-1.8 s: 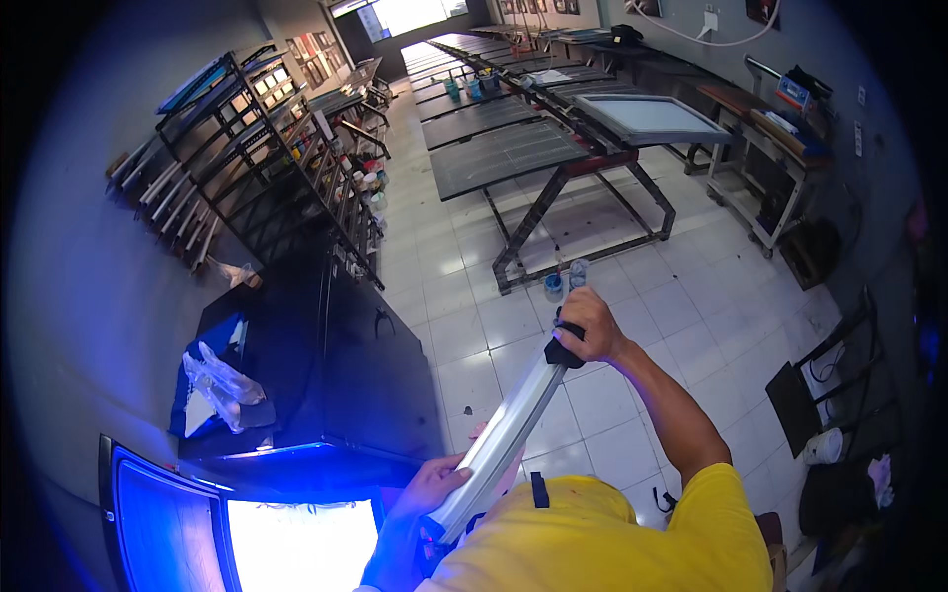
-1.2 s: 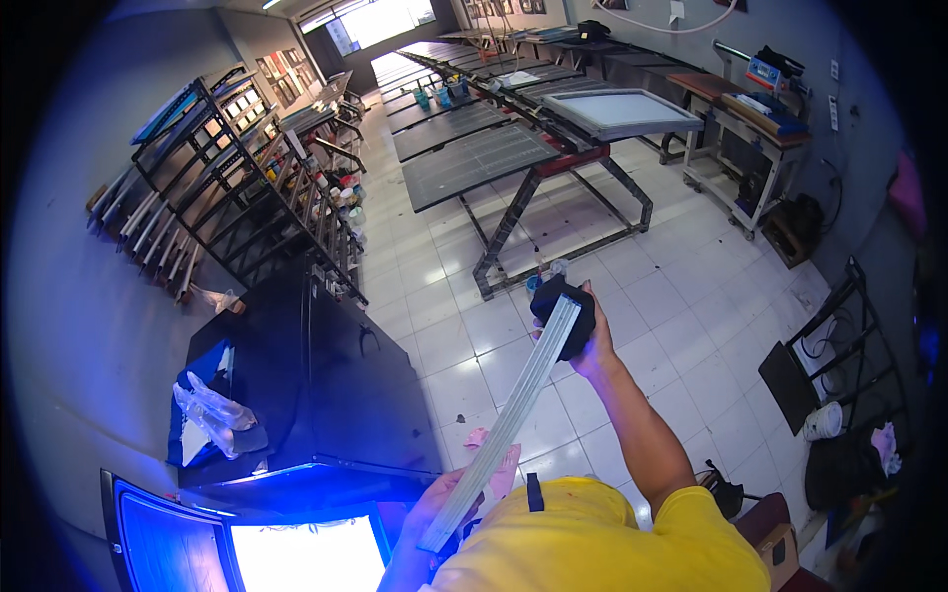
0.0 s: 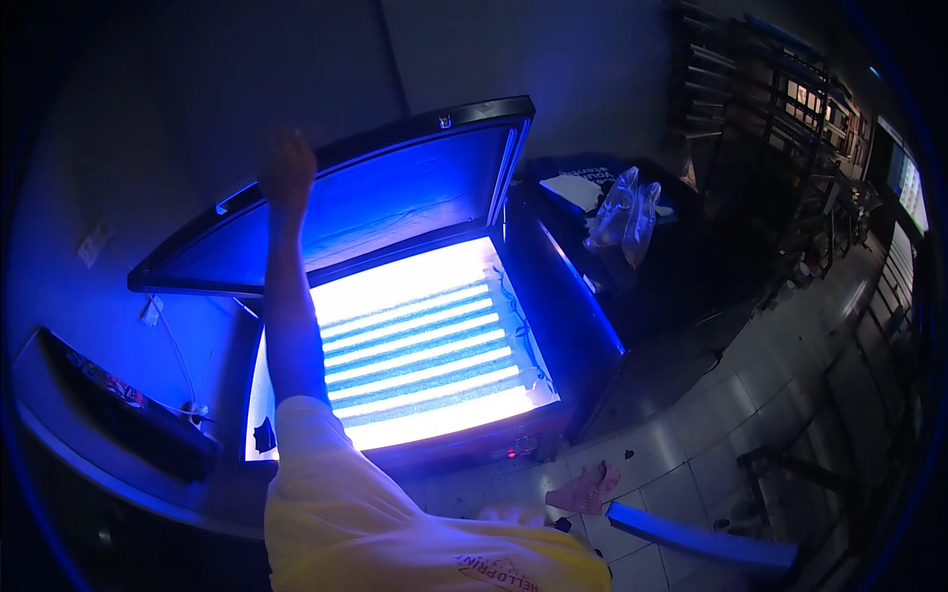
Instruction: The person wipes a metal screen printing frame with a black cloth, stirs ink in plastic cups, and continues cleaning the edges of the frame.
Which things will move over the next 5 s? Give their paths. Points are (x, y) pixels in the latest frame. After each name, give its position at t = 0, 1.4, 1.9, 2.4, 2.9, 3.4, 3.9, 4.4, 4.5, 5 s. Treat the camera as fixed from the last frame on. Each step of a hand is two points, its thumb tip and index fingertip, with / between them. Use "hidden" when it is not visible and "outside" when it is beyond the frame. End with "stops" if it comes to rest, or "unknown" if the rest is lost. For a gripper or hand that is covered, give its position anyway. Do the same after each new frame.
metal scoop coater with blue ends: (699, 542) (689, 514) (692, 516) (674, 501) (682, 513) (675, 488) (686, 461) (682, 434) (683, 408) (666, 392)
black cloth: hidden (782, 506) (779, 512) (766, 494) (781, 518) (753, 483) (763, 465) (714, 447) (686, 458) (653, 521)
black exposure unit lid: (355, 200) (411, 355) stops
left hand: (293, 138)/(284, 136) (386, 458)/(375, 461) (389, 466)/(378, 466) (578, 465)/(585, 454) (657, 502)/(646, 504) (642, 484)/(636, 488) (651, 442)/(632, 460) (651, 414)/(648, 442) (658, 387)/(664, 410) (671, 393)/(665, 404)
right hand: (774, 516)/(785, 492) (802, 498)/(793, 479) (800, 504)/(793, 488) (788, 484)/(774, 483) (788, 511)/(787, 495) (780, 477)/(770, 455) (786, 467)/(775, 448) (722, 435)/(714, 437) (690, 447)/(690, 449) (668, 501)/(656, 507)

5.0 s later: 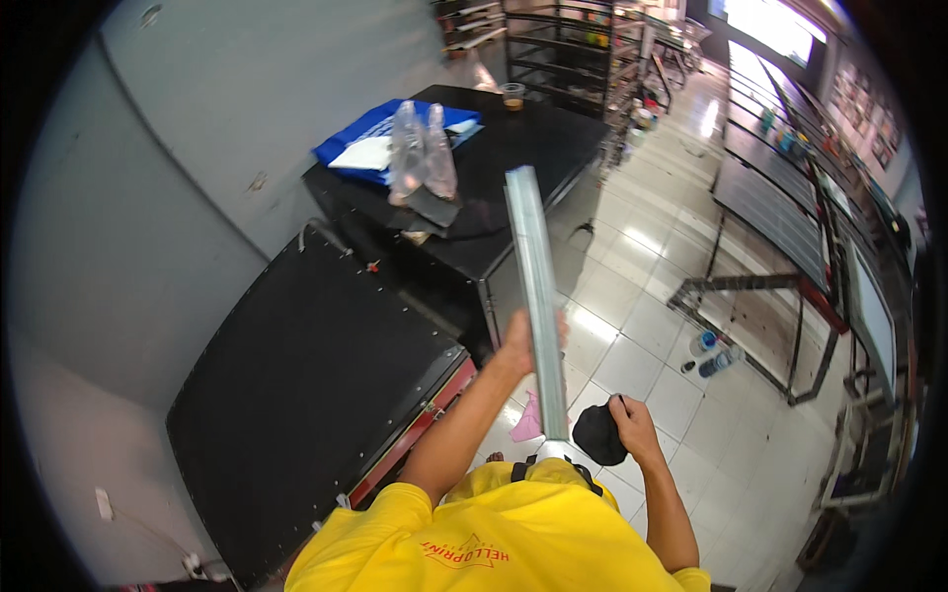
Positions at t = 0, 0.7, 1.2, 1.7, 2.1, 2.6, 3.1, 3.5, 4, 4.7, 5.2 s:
metal scoop coater with blue ends: (539, 303) (574, 340) (503, 344) (453, 369) (485, 344) (526, 357) (542, 350) (556, 347) (557, 348) (558, 353) (561, 357)
black cloth: (598, 434) (580, 455) (598, 406) (493, 171) stops
left hand: (545, 301)/(545, 314) (542, 315)/(581, 329) (473, 331)/(514, 343) (419, 366)/(456, 365) (453, 336)/(486, 336) (492, 337)/(540, 342) (507, 333)/(541, 331) (533, 332)/(536, 337) (543, 338)/(538, 345) (532, 325)/(532, 330) (524, 284)/(525, 293)
right hand: (606, 402)/(600, 411) (572, 411)/(574, 418) (620, 372)/(600, 381) (535, 190)/(533, 195) (512, 386)/(508, 388) (545, 395)/(545, 391) (561, 391)/(563, 367) (579, 396)/(588, 367) (580, 401)/(589, 370) (584, 410)/(593, 379) (590, 418)/(596, 388)

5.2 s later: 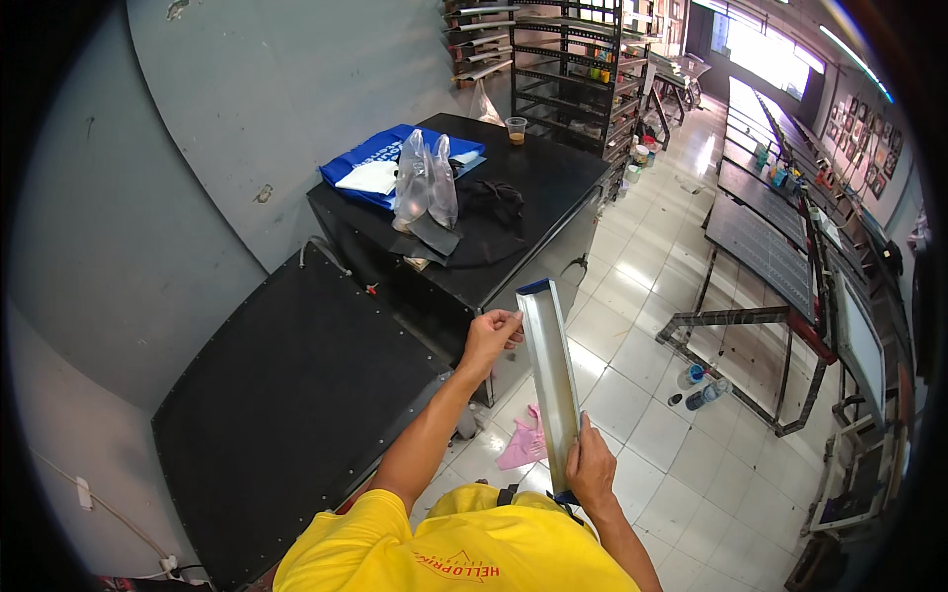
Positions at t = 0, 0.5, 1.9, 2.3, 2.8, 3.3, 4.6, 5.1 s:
metal scoop coater with blue ends: (552, 385) (545, 392) (634, 502) (615, 570) (627, 529) (614, 546) (620, 516) (648, 461)
left hand: (520, 314)/(520, 322) (514, 314)/(509, 324) (455, 496)/(446, 499) (440, 513)/(435, 516) (461, 495)/(457, 500) (457, 511)/(452, 516) (480, 482)/(487, 495) (509, 435)/(509, 455)
right hand: (579, 443)/(586, 415) (573, 449)/(579, 420) (640, 516)/(641, 515) (612, 590)/outside (631, 540)/(628, 543) (618, 560)/(617, 563) (624, 536)/(622, 539) (655, 467)/(655, 477)

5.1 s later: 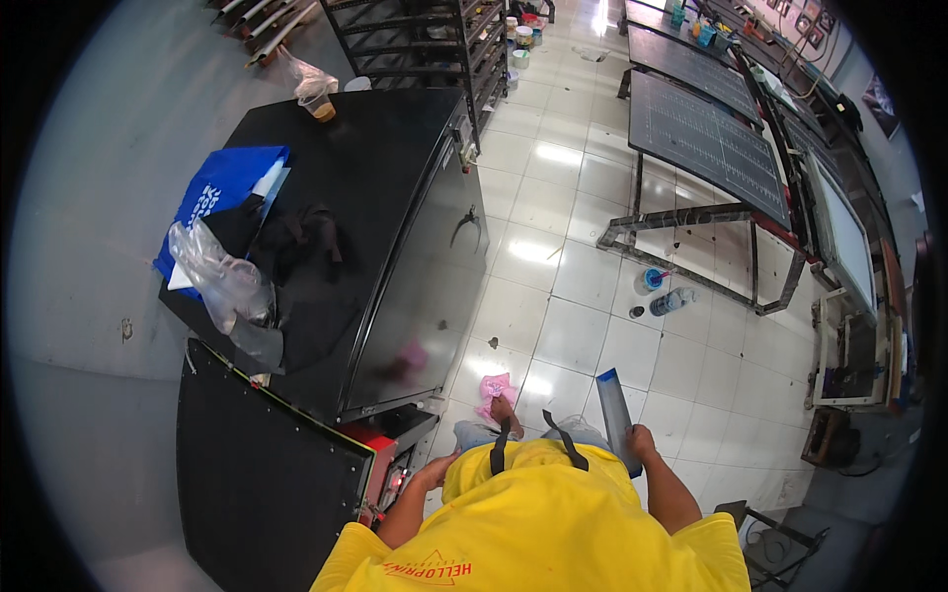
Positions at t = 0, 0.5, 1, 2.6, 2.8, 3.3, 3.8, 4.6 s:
metal scoop coater with blue ends: (618, 420) (628, 388) (644, 323) (652, 306) (640, 295) (633, 292) (633, 291) (620, 243)
left hand: (458, 449)/(469, 460) (449, 409)/(449, 418) (479, 314)/(479, 322) (510, 320)/(515, 333) (518, 281)/(532, 300) (517, 289)/(516, 307) (511, 295)/(502, 309) (507, 279)/(499, 291)
right hand: (626, 428)/(629, 434) (637, 396)/(641, 403) (653, 324)/(656, 330) (659, 312)/(663, 320) (651, 308)/(655, 313) (645, 313)/(649, 319) (645, 312)/(646, 315) (647, 259)/(638, 248)

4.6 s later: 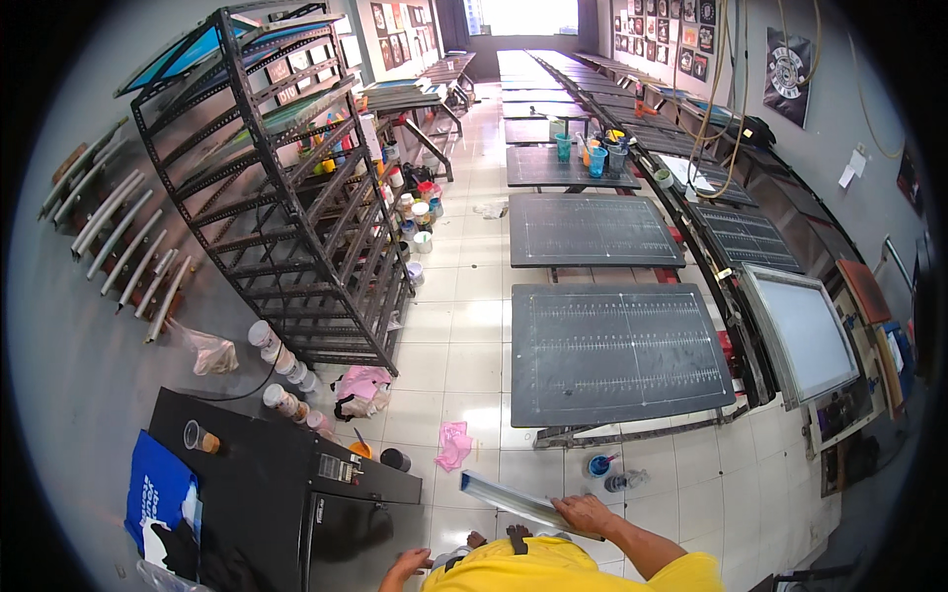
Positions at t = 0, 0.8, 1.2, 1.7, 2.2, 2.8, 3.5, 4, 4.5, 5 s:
metal scoop coater with blue ends: (530, 508) (630, 378) (632, 382) (646, 409) (610, 323) (619, 300) stops
black-handled ink spatula: hidden hidden hidden (563, 128) (563, 128) (563, 128) (563, 128) (565, 128) (557, 121) (540, 99)
left hand: (431, 549)/(429, 553) (465, 426)/(472, 432) (429, 411)/(423, 419) (424, 363)/(419, 370) (431, 294)/(434, 303) (487, 180)/(491, 184) (558, 167)/(565, 157) (562, 166)/(573, 160) (554, 161)/(565, 154) (546, 161)/(557, 151)
right hand: (563, 512)/(554, 501) (634, 400)/(633, 403) (632, 401)/(630, 407) (636, 426)/(639, 432) (598, 287)/(606, 285) (556, 227)/(562, 227) (550, 230)/(560, 239) (552, 224)/(560, 232) (553, 128)/(559, 127) (549, 133)/(554, 131)

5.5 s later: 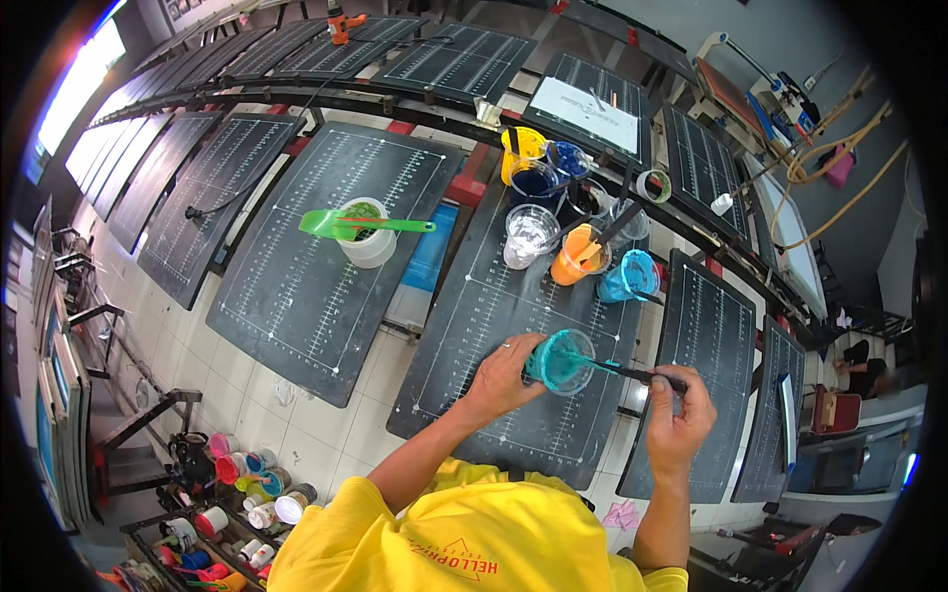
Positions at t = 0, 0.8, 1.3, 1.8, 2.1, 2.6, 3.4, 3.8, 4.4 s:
plastic cup of teal ink: (561, 363) (559, 356) (554, 350) (556, 348) (562, 348) (568, 347) (576, 326) (577, 311) (576, 314)
black-handled ink spatula: (630, 373) (617, 388) (617, 370) (620, 363) (631, 362) (623, 367) (635, 260) (637, 238) (639, 247)
left hand: (542, 381)/(543, 336) (534, 373)/(542, 329) (542, 374)/(539, 324) (543, 369)/(541, 319) (546, 365)/(546, 316) (550, 364)/(551, 315) (551, 355)/(560, 306) stops
right hand: (656, 378)/(661, 373) (611, 401)/(624, 390) (597, 389)/(608, 375) (587, 384)/(597, 366) (590, 371)/(602, 358) (587, 378)/(597, 364) (596, 345)/(605, 326) (605, 337)/(615, 316) (597, 344)/(607, 323)

